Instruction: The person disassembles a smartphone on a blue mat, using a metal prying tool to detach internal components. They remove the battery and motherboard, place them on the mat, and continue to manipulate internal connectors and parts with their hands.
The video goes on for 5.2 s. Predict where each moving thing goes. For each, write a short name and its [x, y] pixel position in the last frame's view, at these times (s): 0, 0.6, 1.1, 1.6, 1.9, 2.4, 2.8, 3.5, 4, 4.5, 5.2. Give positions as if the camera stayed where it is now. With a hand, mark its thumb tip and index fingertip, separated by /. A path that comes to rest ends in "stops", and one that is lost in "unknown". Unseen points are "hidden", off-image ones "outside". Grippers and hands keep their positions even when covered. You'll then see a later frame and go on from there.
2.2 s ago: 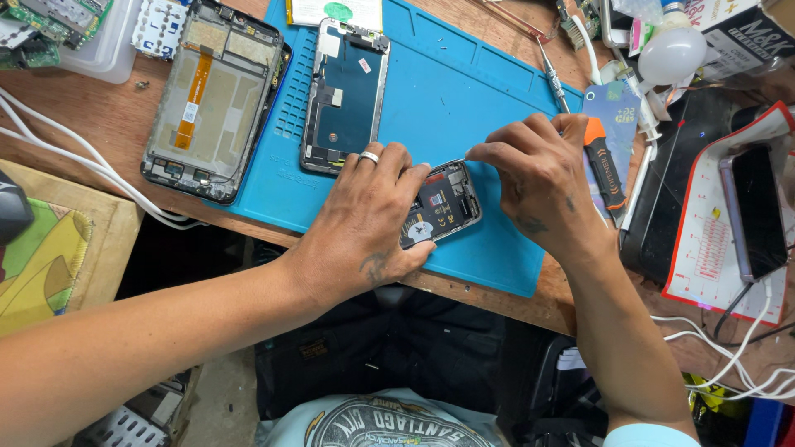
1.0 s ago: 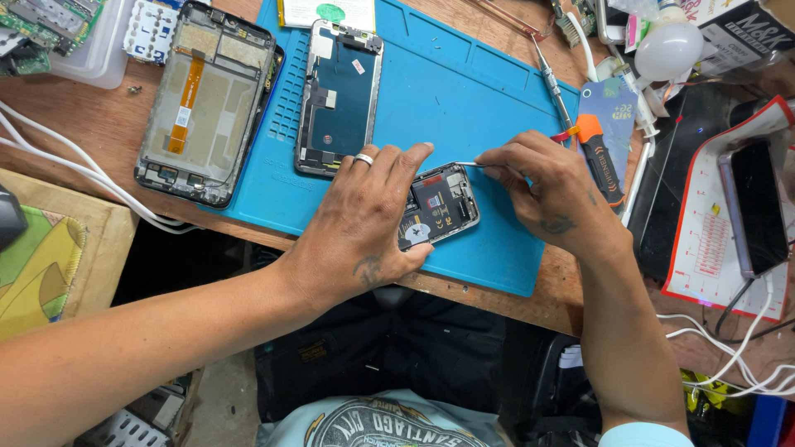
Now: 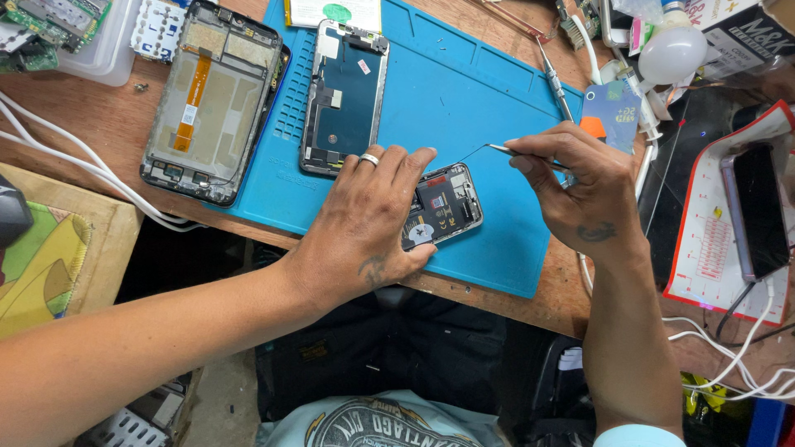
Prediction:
metal tweezers: [528, 158] [640, 123] [488, 210] [513, 239] [529, 172] [480, 169] [471, 165] [463, 165] [460, 168] [483, 175] [470, 169]
left hand: [427, 253]/[427, 151] [427, 253]/[425, 155] [455, 233]/[449, 200] [476, 260]/[454, 253] [475, 404]/[429, 383] [436, 256]/[429, 178] stops
right hand: [514, 157]/[511, 147] [630, 118]/[642, 108] [478, 218]/[473, 200] [509, 247]/[506, 229] [528, 173]/[525, 165] [493, 173]/[475, 161] [488, 177]/[471, 166] [491, 179]/[463, 164] [498, 183]/[460, 163] [478, 181]/[469, 169] [482, 178]/[471, 168]

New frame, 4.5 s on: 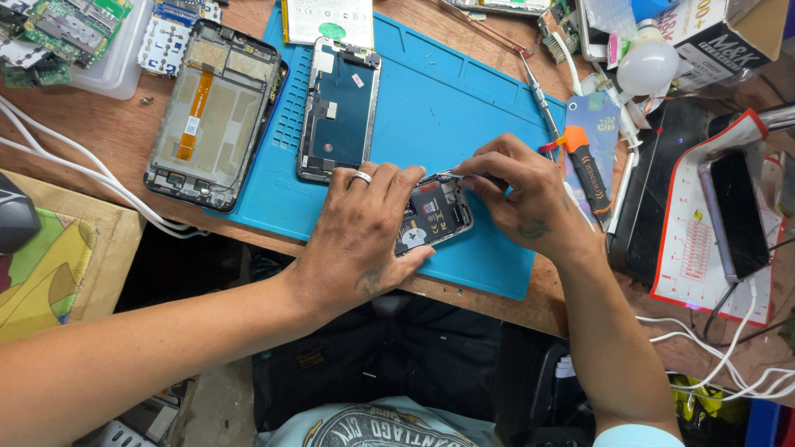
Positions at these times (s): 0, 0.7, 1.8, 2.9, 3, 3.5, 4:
metal tweezers: [472, 176] [460, 171] [449, 173] [441, 174] [441, 175] [471, 188] [505, 190]
left hand: [429, 259]/[419, 172] [430, 260]/[420, 175] [428, 258]/[417, 173] [428, 261]/[418, 169] [429, 262]/[420, 168] [435, 221]/[429, 186] [429, 183]/[419, 186]
right hand: [467, 183]/[458, 171] [471, 179]/[461, 170] [479, 180]/[450, 166] [476, 186]/[447, 170] [473, 187]/[445, 172] [457, 194]/[447, 184] [497, 203]/[494, 188]

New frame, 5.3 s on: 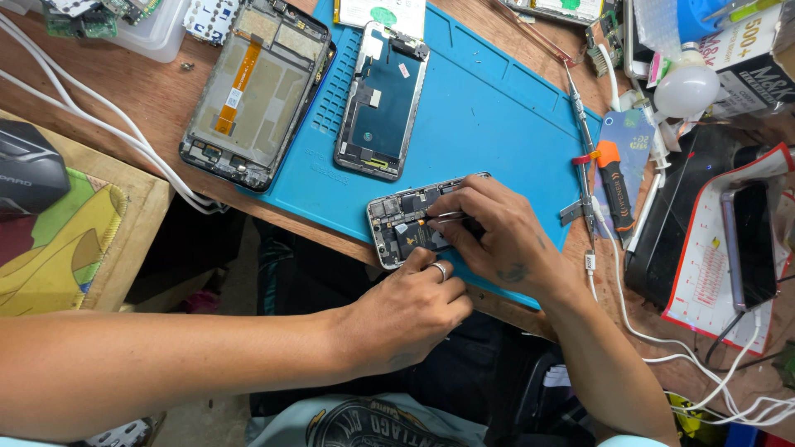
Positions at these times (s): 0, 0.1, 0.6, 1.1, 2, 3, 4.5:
opened silver smartphone chassis: [422, 221] [422, 221] [421, 220] [434, 219] [429, 221] [434, 228] [444, 236]
black L-shaped phone battery: [425, 236] [425, 236] [425, 236] [425, 236] [441, 227] [447, 231] [497, 197]
metal tweezers: [452, 216] [454, 212] [458, 209] [482, 222] [472, 220] [507, 245] [568, 261]
left hand: [442, 320]/[445, 315] [447, 318]/[446, 316] [449, 320]/[445, 316] [449, 322]/[446, 321] [445, 325]/[443, 325] [448, 327]/[446, 324] [472, 334]/[460, 329]
right hand: [440, 227]/[435, 210] [435, 228]/[436, 211] [435, 225]/[439, 211] [456, 263]/[451, 209] [447, 264]/[444, 213] [454, 264]/[467, 225] [506, 222]/[519, 222]

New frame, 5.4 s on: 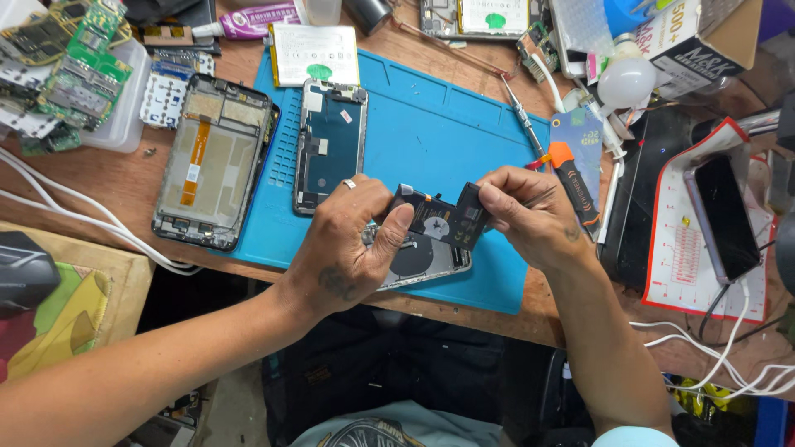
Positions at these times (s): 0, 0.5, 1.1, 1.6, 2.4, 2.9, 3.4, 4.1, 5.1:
black L-shaped phone battery: [441, 220] [453, 208] [443, 214] [440, 226] [450, 207] [467, 176] [460, 177] [458, 186] [472, 205]
metal tweezers: [537, 201] [539, 192] [532, 198] [524, 205] [531, 210] [523, 194] [514, 180] [501, 177] [465, 300]
left hand: [409, 210]/[388, 228] [404, 212]/[387, 228] [395, 209]/[381, 218] [405, 206]/[372, 233] [401, 209]/[399, 208] [414, 274]/[409, 216] [401, 302]/[416, 221] [402, 306]/[424, 226] [428, 216]/[438, 206]
right hand: [492, 191]/[478, 198] [494, 186]/[479, 196] [480, 200]/[465, 193] [472, 211]/[461, 199] [484, 202]/[486, 179] [498, 164]/[501, 155] [478, 168]/[480, 158] [469, 177]/[481, 156] [461, 304]/[461, 281]

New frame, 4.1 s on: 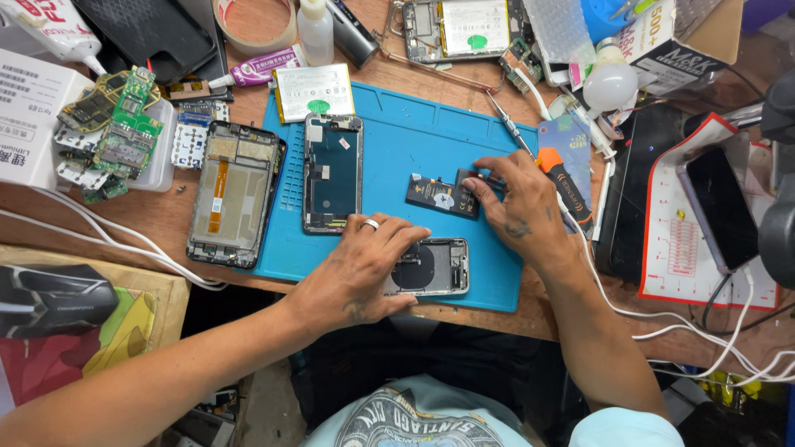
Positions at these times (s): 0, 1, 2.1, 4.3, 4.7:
black L-shaped phone battery: [445, 195] [454, 214] stops
metal tweezers: [494, 181] [465, 300] [452, 312] [526, 261] [526, 261]
left hand: [409, 307]/[424, 232] [417, 225]/[424, 215] [399, 302]/[371, 243] [402, 303]/[365, 245] [402, 300]/[359, 242]
right hand: [467, 183]/[477, 162] [464, 303]/[463, 282] [437, 311]/[426, 276] outside outside

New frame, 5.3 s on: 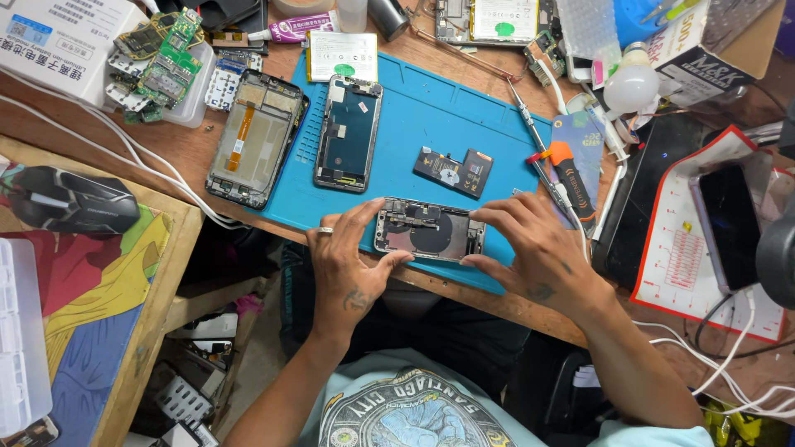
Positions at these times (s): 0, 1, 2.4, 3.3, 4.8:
opened silver smartphone chassis: [430, 230] [438, 231] [447, 231] [452, 234] [449, 245]
black L-shaped phone battery: [452, 170] [452, 170] [460, 169] [432, 138] [409, 156]
left hand: [412, 260]/[380, 199] [408, 255]/[393, 192] [401, 234]/[394, 214] [396, 210]/[390, 192] [406, 221]/[410, 212]
right hand: [466, 264]/[475, 218] [524, 246]/[532, 218] [469, 202]/[487, 147] [453, 143]/[464, 125] [456, 281]/[463, 218]

